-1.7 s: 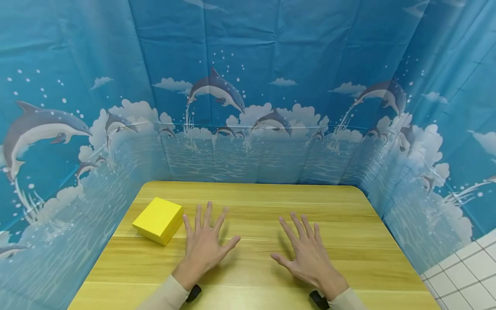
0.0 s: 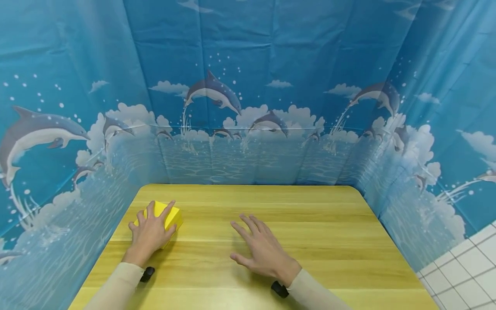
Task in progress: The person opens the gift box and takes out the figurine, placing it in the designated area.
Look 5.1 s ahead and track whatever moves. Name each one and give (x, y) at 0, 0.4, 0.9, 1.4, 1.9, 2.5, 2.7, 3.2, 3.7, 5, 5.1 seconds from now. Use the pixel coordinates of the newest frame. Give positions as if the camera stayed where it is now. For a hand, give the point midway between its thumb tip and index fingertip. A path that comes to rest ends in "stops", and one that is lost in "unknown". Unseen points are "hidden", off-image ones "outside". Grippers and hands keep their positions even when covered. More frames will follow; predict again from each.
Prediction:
yellow gift box lid: (160, 216) (160, 217) (172, 220) (190, 223) (207, 228) (224, 233) (230, 235) (246, 239) (258, 241) stops
yellow gift box base: (172, 226) (172, 227) (185, 230) (201, 234) (216, 240) (231, 248) (237, 250) (253, 257) (264, 260) stops
left hand: (183, 213) (185, 213) (196, 218) (212, 224) (227, 230) (240, 233) (246, 235) (263, 242) (275, 246) (260, 241) (260, 241)
right hand: (238, 238) (230, 236) (226, 235) (225, 235) (230, 237) (246, 243) (252, 245) (270, 252) (281, 259) (277, 240) (276, 239)

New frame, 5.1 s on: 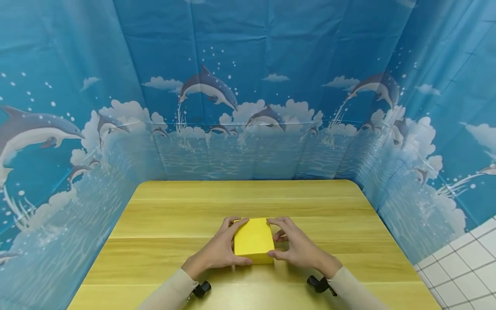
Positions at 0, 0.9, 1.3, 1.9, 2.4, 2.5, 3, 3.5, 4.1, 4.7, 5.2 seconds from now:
yellow gift box lid: (253, 238) (254, 237) (254, 237) (255, 236) (255, 233) (255, 232) (250, 225) (244, 219) (230, 215) (215, 216) (205, 214)
left hand: (258, 238) (252, 236) (252, 236) (253, 235) (253, 232) (253, 231) (248, 224) (239, 213) (224, 209) (210, 210) (199, 212)
right hand: (274, 236) (272, 238) (272, 238) (273, 236) (274, 234) (274, 234) (271, 225) (265, 214) (254, 212) (240, 212) (231, 217)

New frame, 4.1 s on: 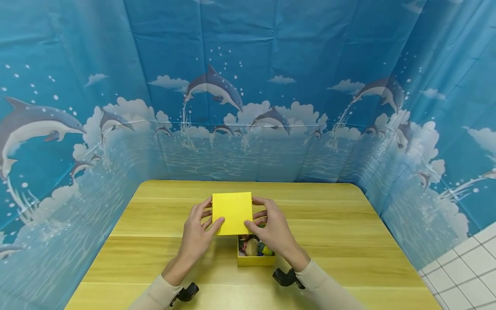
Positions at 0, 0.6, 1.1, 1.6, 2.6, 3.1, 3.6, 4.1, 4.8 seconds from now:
yellow gift box lid: (233, 214) (217, 214) (207, 212) (199, 215) (195, 228) stops
left hand: (226, 207) (212, 208) (201, 209) (193, 214) (189, 235) (192, 234) (213, 234) (236, 234) (255, 238)
right hand: (256, 211) (242, 211) (233, 215) (224, 220) (211, 241) (211, 242) (221, 234) (241, 226) (262, 226)

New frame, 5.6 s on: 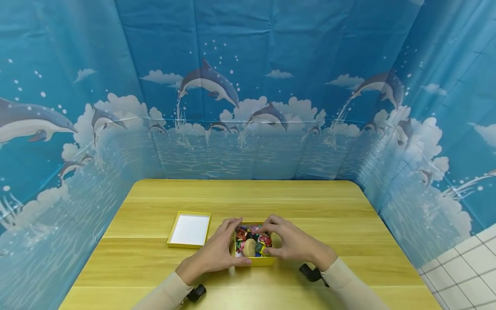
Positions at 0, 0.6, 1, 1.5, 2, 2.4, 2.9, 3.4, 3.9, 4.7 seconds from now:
red and white figurine: (264, 239) (264, 239) (264, 239) (265, 238) (265, 237) (264, 237) (263, 238) (264, 236) (265, 233) (270, 224)
right hand: (266, 243) (268, 241) (270, 241) (270, 240) (270, 238) (270, 237) (271, 236) (271, 231) (272, 229) (274, 226)

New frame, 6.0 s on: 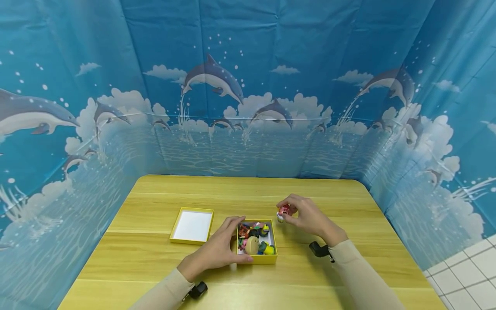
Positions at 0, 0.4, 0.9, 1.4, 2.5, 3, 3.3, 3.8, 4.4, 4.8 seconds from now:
right hand: (287, 212) (287, 214) (287, 215) (288, 214) (280, 225) (274, 233) (271, 238) (270, 243) stops

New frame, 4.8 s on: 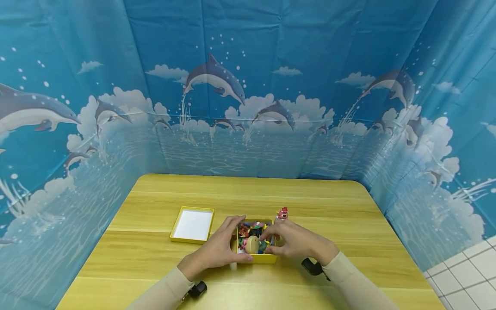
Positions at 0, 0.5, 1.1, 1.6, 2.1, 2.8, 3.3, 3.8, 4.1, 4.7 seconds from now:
yellow and green figurine: (264, 245) (265, 245) (266, 241) (266, 235) (266, 230) (265, 230) (268, 230) (272, 228) stops
right hand: (270, 247) (271, 246) (271, 241) (272, 235) (272, 230) (272, 229) (277, 231) (280, 230) (280, 230) (284, 226)

